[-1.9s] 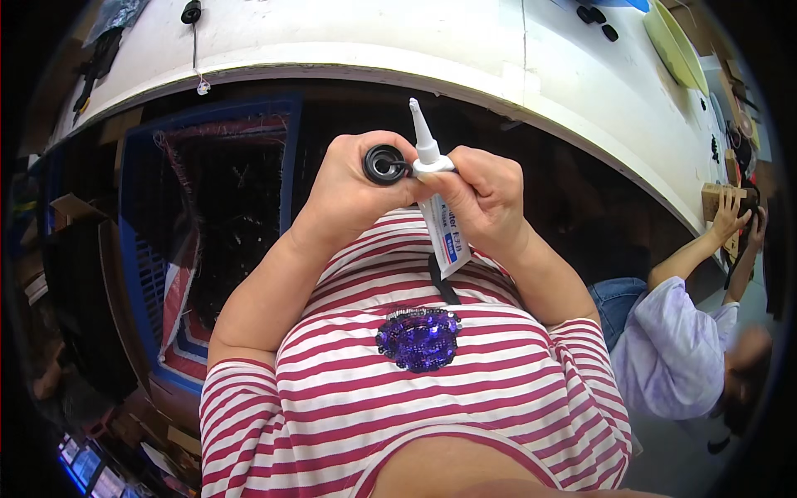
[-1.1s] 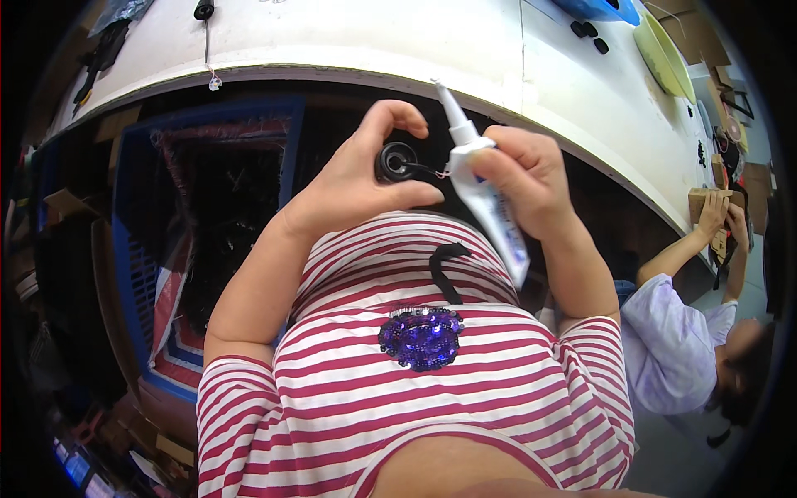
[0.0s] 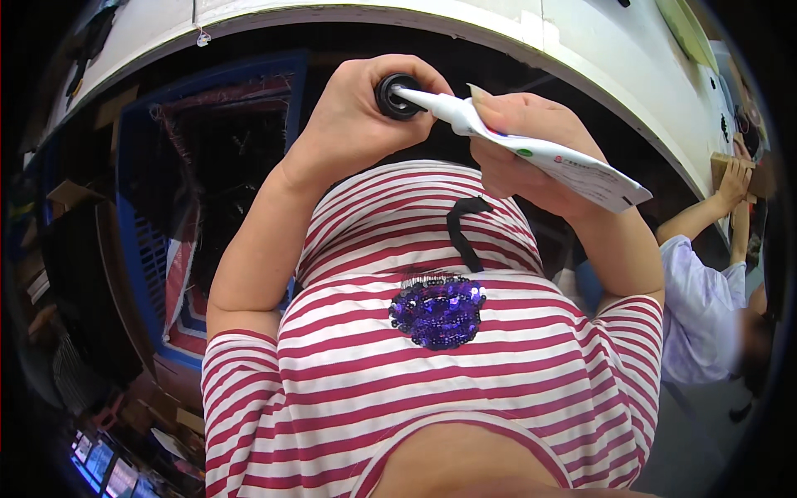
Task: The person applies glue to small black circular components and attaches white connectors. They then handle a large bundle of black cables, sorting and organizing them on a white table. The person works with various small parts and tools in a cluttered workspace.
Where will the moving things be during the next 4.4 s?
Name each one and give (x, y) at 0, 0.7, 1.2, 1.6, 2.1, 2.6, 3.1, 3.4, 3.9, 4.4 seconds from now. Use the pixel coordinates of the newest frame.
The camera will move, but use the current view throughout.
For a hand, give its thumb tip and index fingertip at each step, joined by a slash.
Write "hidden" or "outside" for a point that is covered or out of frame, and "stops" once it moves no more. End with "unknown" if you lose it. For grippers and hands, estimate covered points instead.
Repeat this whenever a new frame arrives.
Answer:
white glue tube: (529, 149) (544, 131) outside outside stops
black gooseneck lamp with cable: (397, 96) (397, 86) (379, 52) (376, 60) (377, 50) (378, 43) (395, 78) (376, 55) (327, 60) (379, 108)
left hand: (433, 118)/(445, 102) (439, 115)/(437, 92) (407, 67)/(393, 28) (391, 80)/(405, 43) (405, 64)/outside (421, 47)/outside (443, 89)/(434, 15) (411, 74)/(401, 13) (374, 73)/(333, 16) (371, 105)/(404, 87)
right hand: (479, 89)/(470, 138) (484, 85)/(480, 128) outside outside (388, 163)/(368, 123) (382, 142)/(392, 149) (370, 150)/(381, 150) (372, 159)/(372, 154) (399, 118)/(398, 118) (407, 114)/(402, 112)

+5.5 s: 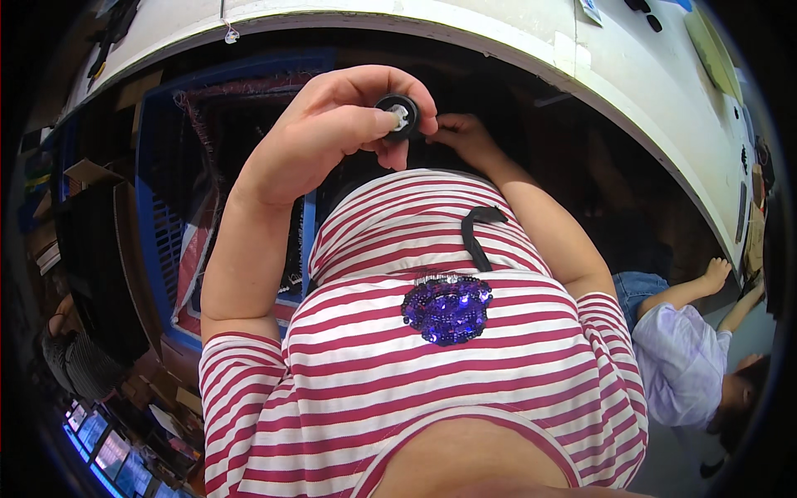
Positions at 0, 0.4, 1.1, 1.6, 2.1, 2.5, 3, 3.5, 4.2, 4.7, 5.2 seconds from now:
black gooseneck lamp with cable: (396, 117) (391, 116) (418, 102) (394, 94) (391, 115) (395, 41) (451, 38) (472, 51) (466, 55) (503, 78) (459, 73)
black plastic ring cap: (633, 4) (633, 4) (633, 4) (633, 4) (633, 4) (633, 4) (633, 4) (633, 4) (627, 34) (637, 35) (504, 65)
small clear lens: hidden hidden hidden hidden hidden outside (464, 22) (475, 47) (466, 51) (512, 72) (463, 64)
left hand: (398, 123)/(424, 110) (399, 122)/(418, 111) (421, 119)/(450, 84) (400, 104)/(415, 93) (384, 127)/(406, 110) (394, 64)/(426, 40) (459, 57)/(464, 51) (477, 74)/(488, 57) (477, 80)/(481, 62) (495, 113)/(505, 84) (468, 100)/(472, 81)
right hand: (429, 136)/(424, 133) (429, 135)/(425, 131) (430, 143)/(427, 142) outside outside outside (486, 33)/(468, 9) (576, 16)/outside (632, 29)/(630, 41) (633, 42)/(632, 27) (514, 97)/(496, 38)

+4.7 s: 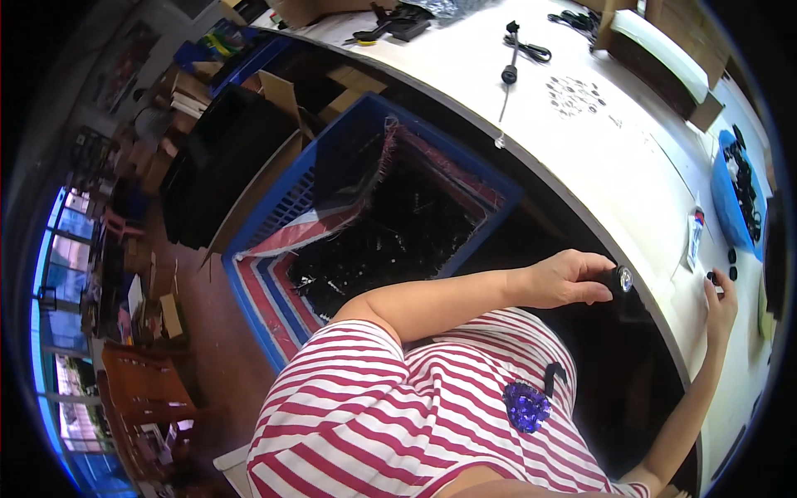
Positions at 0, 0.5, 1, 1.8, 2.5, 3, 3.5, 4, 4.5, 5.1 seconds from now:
black gooseneck lamp with cable: (619, 280) (606, 268) (599, 298) (608, 295) (611, 295) (603, 305) (607, 305) (614, 300) (619, 299) (619, 294)
black plastic ring cap: (714, 278) (623, 272) (619, 292) (615, 295) (630, 295) (617, 310) (623, 307) (628, 301) (634, 301) (638, 292)
small clear lens: (625, 279) (604, 261) hidden hidden hidden hidden hidden hidden hidden hidden
left hand: (605, 297)/(618, 284) (595, 283)/(602, 273) (596, 315)/(604, 298) (595, 305)/(602, 295) (602, 310)/(612, 301) (600, 322)/(607, 314) (601, 322)/(610, 310) (606, 317)/(615, 303) (612, 321)/(618, 302) (616, 312)/(620, 290)
right hand: (708, 283)/(714, 270) (619, 293)/(629, 257) (613, 312)/(620, 281) (608, 314)/(622, 278) (605, 318)/(629, 276) (621, 321)/(623, 292) (619, 325)/(630, 290) (616, 322)/(641, 291) (623, 314)/(644, 294) (632, 306)/(645, 289)

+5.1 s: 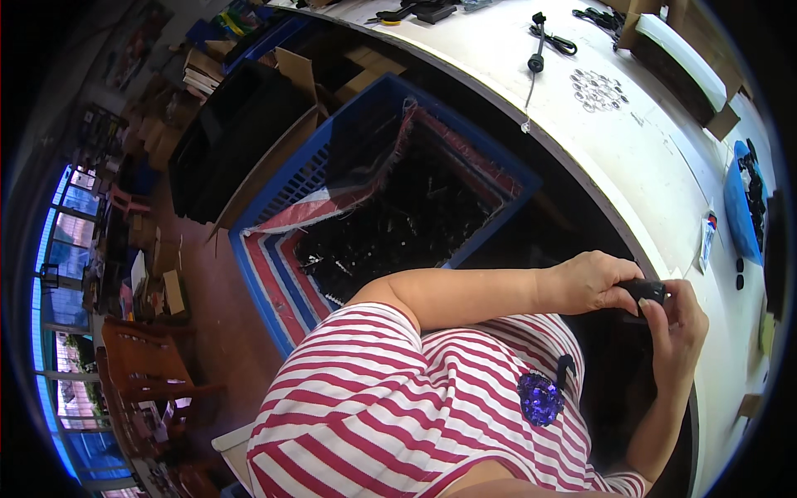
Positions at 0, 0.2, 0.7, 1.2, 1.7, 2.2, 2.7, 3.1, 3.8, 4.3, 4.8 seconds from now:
black gooseneck lamp with cable: (640, 291) (628, 188) (677, 147) hidden (752, 348) (751, 336) (745, 355) stops
black gooseneck lamp with cable: (536, 62) (536, 62) (536, 62) (536, 62) (536, 62) (518, 42) (567, 85) (625, 200) (563, 160) (593, 163) (592, 256)
black plastic ring cap: (656, 293) (628, 176) (652, 109) (748, 257) (763, 317) (757, 314) stops
left hand: (635, 309)/(639, 288) (629, 213)/(641, 215) (638, 193)/(655, 197) (626, 232)/(636, 226) (531, 61)/(518, 46) (519, 33)/(520, 43) (545, 57)/(580, 95) (614, 192)/(611, 174) (577, 156)/(604, 144) (587, 169)/(611, 152) (601, 292)/(618, 269)
right hand: (650, 305)/(663, 290) (600, 295)/(603, 277) (684, 350)/(684, 323) unknown

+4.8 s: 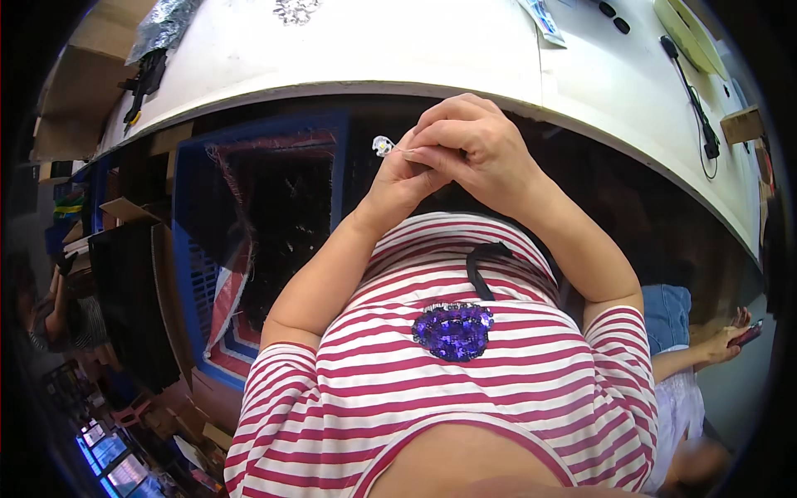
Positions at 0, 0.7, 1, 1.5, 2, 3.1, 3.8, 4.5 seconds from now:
white glue tube: (542, 19) (542, 19) (542, 19) (542, 19) (542, 19) (542, 19) (542, 19) (512, 42)
black gooseneck lamp with cable: (405, 149) (442, 150) (446, 163) (441, 148) (453, 154) (441, 166) (412, 143) (398, 128)
left hand: (450, 170)/(451, 129) (415, 141)/(417, 143) (422, 155)/(422, 154) (421, 135)/(428, 133) (426, 141)/(428, 144) (419, 151)/(416, 143) (440, 147)/(432, 147) (437, 136)/(432, 119)
right hand: (423, 155)/(422, 144) (448, 152)/(443, 150) (450, 156)/(451, 161) (448, 152)/(445, 143) (458, 148)/(454, 140) (432, 153)/(434, 144) (480, 145)/(466, 135) (521, 35)/(522, 44)

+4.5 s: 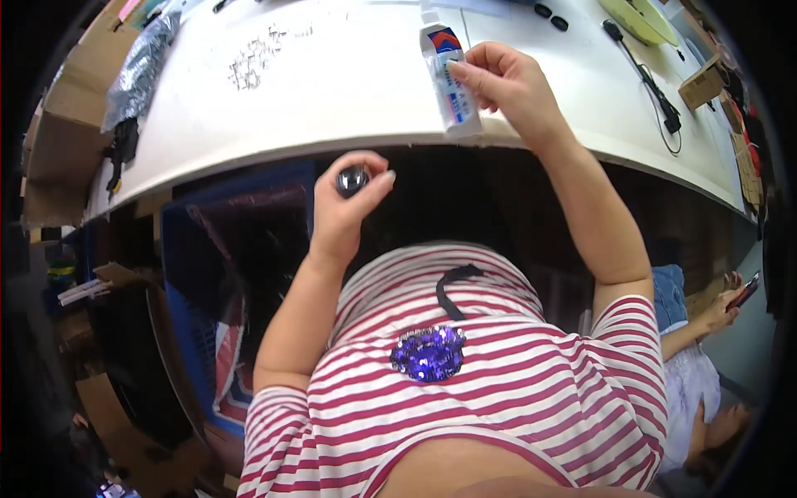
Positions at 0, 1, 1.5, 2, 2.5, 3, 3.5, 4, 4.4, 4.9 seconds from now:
white glue tube: (448, 75) (413, 200) (417, 207) (423, 226) (422, 231) (488, 205) (495, 222) (475, 239) (459, 251) (490, 198)
black gooseneck lamp with cable: (352, 181) (357, 203) (365, 196) (372, 204) (371, 210) (365, 204) (377, 227) (383, 224) (381, 218) (375, 195)
left hand: (389, 183)/(383, 166) (403, 202)/(398, 185) (408, 201)/(404, 185) (411, 213)/(404, 196) (413, 219)/(406, 202) (386, 216)/(383, 194) (412, 240)/(392, 232) (407, 233)/(399, 223) (408, 236)/(392, 221) (416, 220)/(395, 202)
right hand: (453, 67)/(457, 75) (411, 195)/(411, 202) (412, 188)/(421, 190) (404, 205)/(425, 205) (402, 211)/(424, 212) (475, 164)/(461, 204) (462, 181)/(487, 234) (425, 203)/(433, 246) (409, 228)/(421, 255) (452, 156)/(451, 201)

